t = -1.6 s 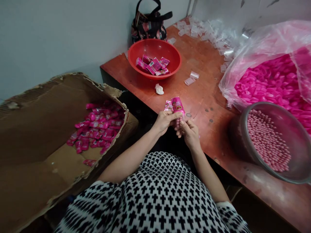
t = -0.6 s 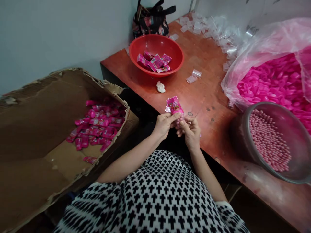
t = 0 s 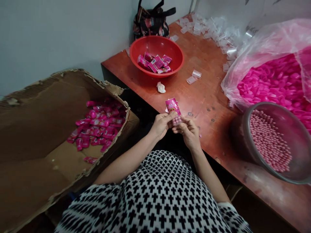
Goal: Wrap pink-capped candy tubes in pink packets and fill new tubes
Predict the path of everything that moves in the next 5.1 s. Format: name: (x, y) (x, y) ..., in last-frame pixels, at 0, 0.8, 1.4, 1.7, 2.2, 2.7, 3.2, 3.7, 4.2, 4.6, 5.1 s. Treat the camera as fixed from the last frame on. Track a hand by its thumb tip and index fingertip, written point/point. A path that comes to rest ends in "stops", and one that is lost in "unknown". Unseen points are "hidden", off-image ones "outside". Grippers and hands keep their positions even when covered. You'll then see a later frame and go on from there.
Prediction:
pink printed packet: hidden (171, 106) (175, 103) (179, 110) (173, 111) (173, 108) (178, 106) (181, 105) (171, 113) (94, 102) hidden
pink-capped candy tube: hidden hidden hidden hidden (217, 104) (181, 117) (183, 117) (183, 115) (174, 118) (96, 103) hidden
left hand: (180, 114)/(177, 120) (173, 109)/(173, 104) (175, 106)/(173, 105) (180, 112)/(177, 113) (173, 105)/(170, 109) (172, 103)/(171, 106) (185, 108)/(180, 112) (188, 113)/(184, 118) (179, 122)/(178, 126) (97, 104)/(121, 99) (169, 108)/(165, 99)
right hand: (181, 122)/(181, 119) (183, 114)/(183, 116) (178, 105)/(181, 100) (205, 101)/(205, 101) (213, 107)/(218, 105) (182, 122)/(182, 120) (180, 122)/(181, 124) (181, 121)/(182, 124) (179, 126)/(178, 126) (173, 105)/(175, 103) (171, 106)/(175, 105)

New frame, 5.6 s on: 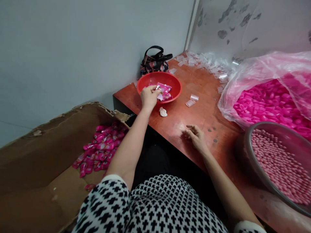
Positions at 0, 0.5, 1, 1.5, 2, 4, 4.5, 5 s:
grey bowl of pink candies: (282, 167) (282, 167) (282, 167) (288, 161) (259, 154) (255, 143) stops
bunch of empty clear tubes: hidden hidden hidden hidden hidden (227, 70) (258, 37) (304, 101)
left hand: (161, 92)/(160, 90) (167, 88)/(162, 91) (204, 113)/(202, 105) (208, 154)/(211, 137) (211, 118)/(214, 117) unknown
right hand: (187, 130)/(187, 127) (189, 131)/(187, 130) (254, 161)/(254, 154) (259, 169)/(260, 171) (237, 153)/(232, 147) (231, 59)/(230, 65) (280, 21)/(253, 41) outside/(302, 105)

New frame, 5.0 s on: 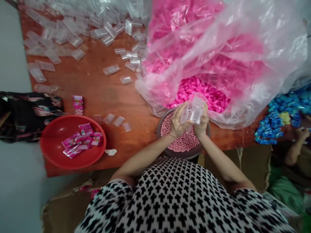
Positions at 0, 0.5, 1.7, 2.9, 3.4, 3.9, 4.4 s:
bunch of empty clear tubes: (193, 111) (195, 128) stops
clear plastic tube: hidden hidden (192, 145) (185, 140) (182, 144) (176, 146) (180, 147)
left hand: (190, 123)/(186, 103) (186, 126)/(186, 117) (194, 142)/(189, 141) (188, 147)/(186, 139) (186, 148)/(183, 140) (184, 148)/(177, 137) (190, 154)/(183, 137)
right hand: (203, 119)/(197, 104) (201, 129)/(199, 121) (199, 147)/(194, 141) (187, 143)/(186, 143) (186, 137)/(182, 142) (188, 131)/(186, 125) (186, 145)/(183, 141)

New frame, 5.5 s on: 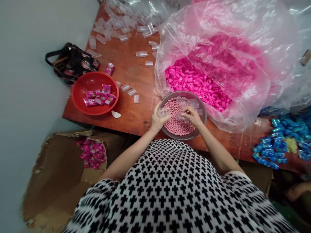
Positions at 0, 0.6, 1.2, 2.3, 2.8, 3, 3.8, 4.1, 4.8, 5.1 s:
clear plastic tube: (163, 113) (175, 117) (173, 112) hidden hidden hidden hidden hidden (144, 111) (126, 110)
clear plastic tube: (125, 87) (125, 87) (125, 87) (125, 87) (125, 87) (125, 87) (125, 87) (125, 87) (125, 87) (124, 81)
left hand: (172, 116)/(161, 102) (177, 116)/(179, 108) (179, 113)/(175, 108) (174, 110)/(173, 106) (175, 107)/(176, 108) (181, 110)/(181, 106) (171, 116)/(171, 116) (180, 124)/(176, 112) (146, 113)/(145, 110) (127, 111)/(127, 110)
right hand: (180, 114)/(181, 114) (181, 119)/(182, 111) (185, 116)/(183, 109) (178, 131)/(182, 121) (171, 118)/(171, 110) unknown

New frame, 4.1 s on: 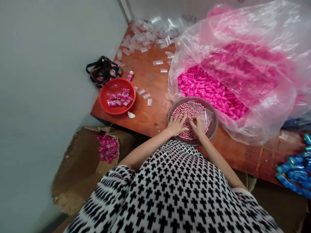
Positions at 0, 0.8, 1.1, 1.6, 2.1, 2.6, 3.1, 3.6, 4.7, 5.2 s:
clear plastic tube: hidden (155, 113) (139, 112) (137, 103) (153, 98) (179, 112) (183, 112) (187, 109) (181, 104) (187, 89)
clear plastic tube: (141, 92) (141, 92) (141, 86) (140, 77) (153, 65) stops
left hand: (188, 129)/(186, 116) (157, 115)/(156, 113) (140, 113)/(141, 111) (138, 105)/(138, 103) (151, 98)/(155, 99) (181, 115)/(183, 113) (185, 113)/(185, 111) (191, 110)/(191, 110) (184, 102)/(183, 101) (188, 88)/(188, 88)
right hand: (190, 121)/(191, 119) (159, 108)/(155, 99) (143, 107)/(134, 97) (139, 87)/(137, 81) (154, 95)/(149, 87) (182, 116)/(181, 113) (210, 106)/(208, 104) (208, 99)/(205, 98) (195, 86)/(198, 86) (200, 85)/(198, 84)

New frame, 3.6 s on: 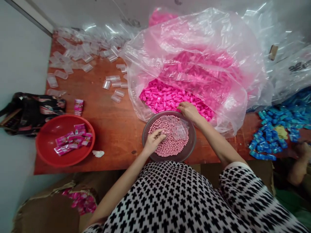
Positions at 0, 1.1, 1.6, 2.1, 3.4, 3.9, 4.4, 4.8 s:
clear plastic tube: (161, 133) (154, 130) (155, 113) (160, 119) (160, 127) (165, 132) (162, 131) (159, 135)
pink plastic cap: hidden hidden (168, 106) (166, 114) (164, 126) (168, 133) (165, 130) (163, 134)
left hand: (166, 135)/(166, 131) (154, 129)/(155, 124) (154, 116)/(154, 112) (158, 122)/(160, 115) (159, 130)/(161, 125) (163, 135)/(166, 129) (161, 136)/(164, 130) (159, 141)/(161, 134)
right hand: (180, 111)/(177, 109) (163, 100)/(166, 97) (165, 105)/(164, 103) (164, 120)/(162, 113) (164, 133)/(156, 125) (171, 138)/(159, 131) (167, 139)/(160, 129) (167, 137)/(165, 133)

